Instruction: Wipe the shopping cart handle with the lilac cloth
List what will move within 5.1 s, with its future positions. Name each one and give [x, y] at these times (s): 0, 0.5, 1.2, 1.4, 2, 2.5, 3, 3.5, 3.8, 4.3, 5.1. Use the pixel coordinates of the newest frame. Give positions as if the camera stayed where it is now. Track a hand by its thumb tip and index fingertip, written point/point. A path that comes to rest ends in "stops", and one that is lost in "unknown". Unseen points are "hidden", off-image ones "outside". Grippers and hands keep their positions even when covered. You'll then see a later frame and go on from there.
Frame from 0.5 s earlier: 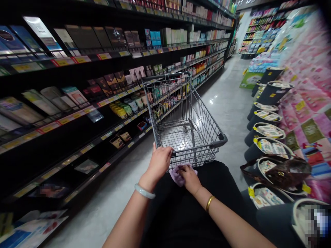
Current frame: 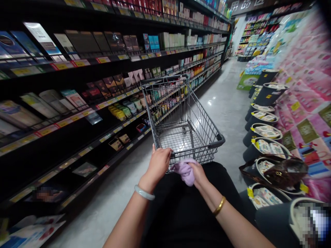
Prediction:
gray wire shopping cart: [176, 123] [177, 123] [176, 120] [176, 120] [176, 120] [177, 121] [177, 120] [177, 123] [177, 124] [179, 129] [188, 122]
lilac cloth: [185, 172] [192, 171] [199, 166] [196, 167] [204, 160] [213, 148] [203, 149] [204, 153] [190, 155] [202, 155] [213, 155]
left hand: [170, 152]/[173, 154] [178, 153]/[171, 158] [185, 151]/[180, 155] [185, 150]/[181, 155] [185, 151]/[180, 155] [185, 151]/[179, 155] [186, 150]/[181, 155] [187, 153]/[182, 156] [184, 156]/[183, 157] [187, 156]/[181, 157] [196, 147]/[192, 146]
right hand: [187, 164]/[186, 162] [195, 161]/[195, 161] [200, 153]/[200, 153] [200, 156]/[201, 157] [210, 155]/[212, 151] [212, 150]/[213, 143] [203, 149]/[200, 144] [207, 150]/[203, 145] [194, 156]/[189, 151] [205, 152]/[201, 149] [212, 151]/[208, 146]

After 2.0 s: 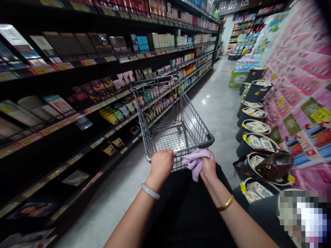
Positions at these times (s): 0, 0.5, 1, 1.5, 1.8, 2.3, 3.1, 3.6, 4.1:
gray wire shopping cart: [165, 123] [167, 123] [167, 123] [167, 126] [167, 127] [168, 132] [177, 125] [178, 124] [175, 125]
lilac cloth: [195, 161] [202, 149] [193, 151] [194, 154] [180, 158] [192, 156] [203, 156] [211, 151] [211, 160]
left hand: [175, 153]/[171, 158] [175, 153]/[170, 157] [176, 153]/[172, 158] [177, 155]/[174, 159] [175, 159]/[174, 160] [177, 158]/[172, 160] [185, 149]/[183, 148] [194, 147]/[185, 146] [209, 148]/[197, 147]
right hand: [201, 156]/[203, 152] [201, 151]/[202, 144] [193, 151]/[190, 145] [197, 151]/[193, 146] [184, 159]/[179, 154] [195, 153]/[192, 150] [202, 152]/[198, 147] [211, 141]/[207, 140] [214, 154]/[209, 148]

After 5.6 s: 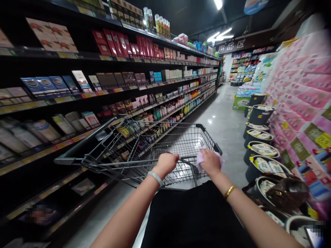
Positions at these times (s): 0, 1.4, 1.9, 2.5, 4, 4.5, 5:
gray wire shopping cart: [153, 153] [140, 156] [145, 150] [142, 148] [140, 151] stops
lilac cloth: [203, 160] [173, 161] [183, 158] [167, 162] [181, 171] [190, 158] [179, 164]
left hand: [179, 159]/[176, 161] [164, 158]/[158, 164] [164, 155]/[158, 162] stops
right hand: [202, 157]/[199, 154] [177, 159]/[172, 153] [187, 158]/[186, 153] [172, 160]/[169, 156] [184, 166]/[184, 165] [193, 153]/[197, 150] unknown

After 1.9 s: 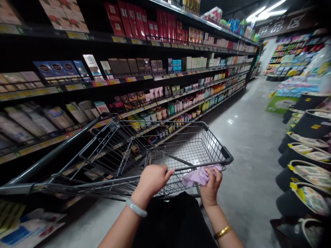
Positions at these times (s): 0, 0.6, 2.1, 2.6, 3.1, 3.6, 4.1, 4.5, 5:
gray wire shopping cart: [150, 158] [147, 155] [144, 158] [143, 158] [143, 158] [143, 159] [142, 160] [140, 162] [141, 166]
lilac cloth: [199, 176] [177, 177] [192, 188] [207, 173] [192, 179] [174, 187] [173, 183] [170, 174] [156, 178]
left hand: [173, 170]/[164, 175] [172, 165]/[163, 171] [171, 167]/[162, 173] [171, 166]/[162, 172] [172, 167]/[163, 173] [172, 167]/[162, 172] [170, 167]/[162, 172] [164, 167]/[159, 172] [139, 170]/[132, 180]
right hand: [204, 177]/[204, 170] [184, 176]/[181, 170] [197, 181]/[198, 180] [213, 169]/[218, 165] unknown

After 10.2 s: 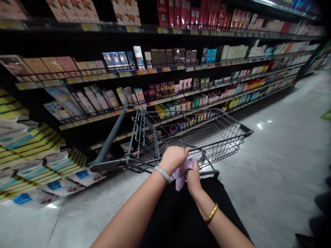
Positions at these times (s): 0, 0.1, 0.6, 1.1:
lilac cloth: [183, 172] [183, 167] [180, 158] [177, 161]
left hand: [190, 150]/[181, 156] [187, 146]/[182, 154] [165, 158]/[162, 161] [153, 163]/[150, 167]
right hand: [185, 166]/[186, 160] [183, 163]/[186, 156] [181, 157]/[178, 151] [182, 157]/[180, 151]

